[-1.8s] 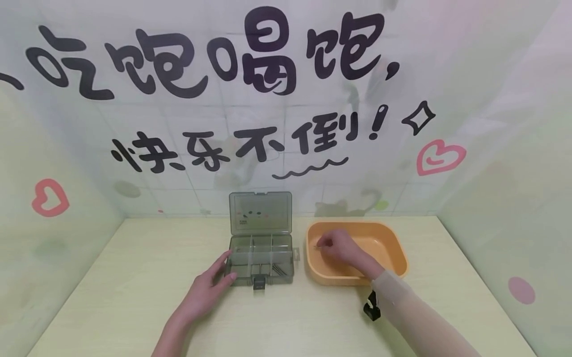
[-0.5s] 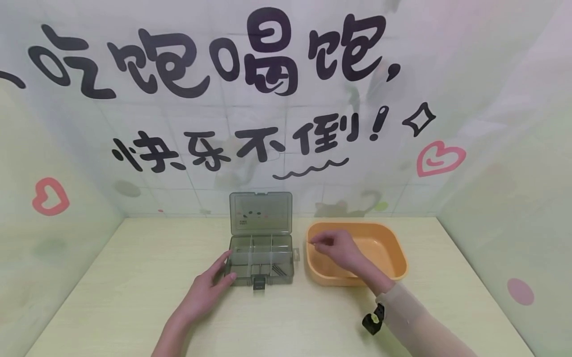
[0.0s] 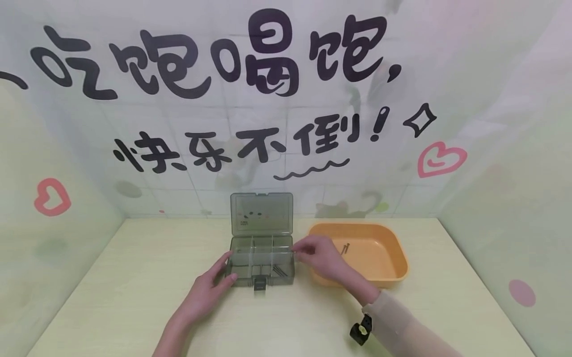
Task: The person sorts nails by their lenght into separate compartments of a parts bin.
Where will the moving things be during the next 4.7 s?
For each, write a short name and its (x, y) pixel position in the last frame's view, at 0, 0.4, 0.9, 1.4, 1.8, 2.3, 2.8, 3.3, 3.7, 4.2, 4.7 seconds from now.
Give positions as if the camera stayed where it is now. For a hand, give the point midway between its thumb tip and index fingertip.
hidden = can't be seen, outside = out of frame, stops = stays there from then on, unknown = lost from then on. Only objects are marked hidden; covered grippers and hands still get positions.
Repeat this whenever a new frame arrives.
small dark nail: (292, 250) (275, 255) (260, 259) hidden hidden hidden hidden hidden hidden hidden hidden
right hand: (286, 253) (269, 255) (254, 259) (259, 259) (282, 244) (323, 239) (339, 242) (340, 246) (339, 249) (336, 251) (335, 252)

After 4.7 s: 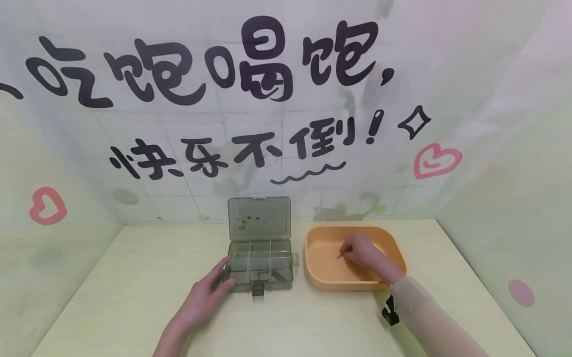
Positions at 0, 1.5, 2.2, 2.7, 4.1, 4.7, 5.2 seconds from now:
small dark nail: (341, 256) (325, 244) (303, 247) (284, 258) (261, 268) hidden hidden
right hand: (333, 255) (319, 246) (298, 249) (278, 260) (256, 266) (274, 268) (302, 261)

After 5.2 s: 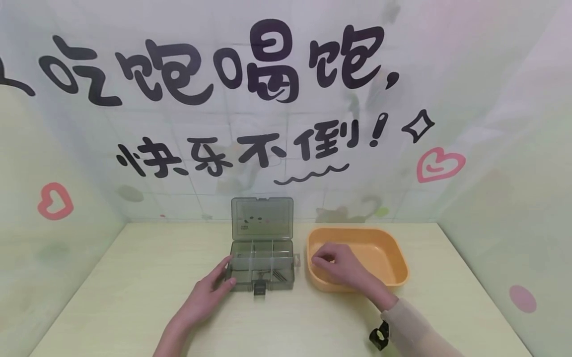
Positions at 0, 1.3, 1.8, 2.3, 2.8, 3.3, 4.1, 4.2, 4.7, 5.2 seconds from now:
small dark nail: hidden (344, 248) (344, 250) (344, 251) (346, 251) (345, 246) (330, 245) (329, 245) (307, 245) (280, 250)
right hand: (305, 261) (341, 250) (338, 250) (337, 251) (338, 253) (339, 248) (325, 247) (323, 247) (303, 248) (276, 252)

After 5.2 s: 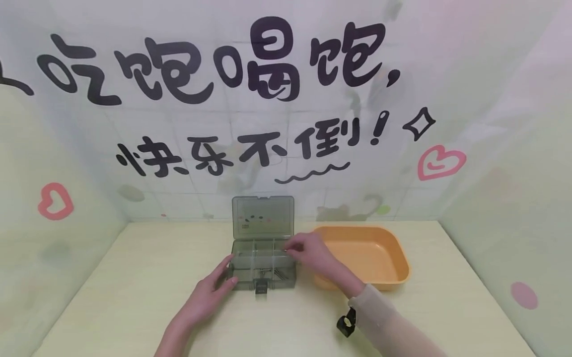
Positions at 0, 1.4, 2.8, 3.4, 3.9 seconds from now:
small dark nail: (282, 249) (267, 271) hidden hidden hidden
left hand: (227, 264) (226, 264) (226, 206) (231, 208) (232, 212)
right hand: (277, 251) (261, 271) (284, 207) stops

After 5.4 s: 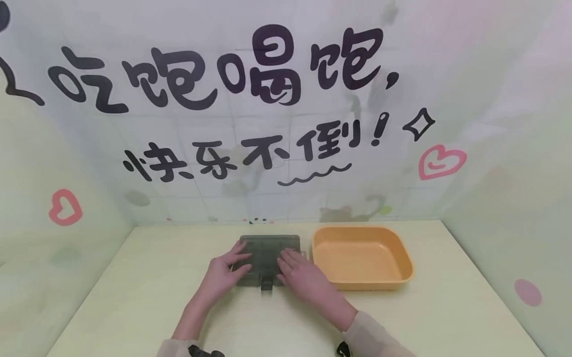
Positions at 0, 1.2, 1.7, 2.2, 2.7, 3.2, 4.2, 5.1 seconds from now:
left hand: (244, 259) (245, 272) stops
right hand: (271, 267) (267, 276) (264, 276) (260, 277) (259, 273) (259, 272) stops

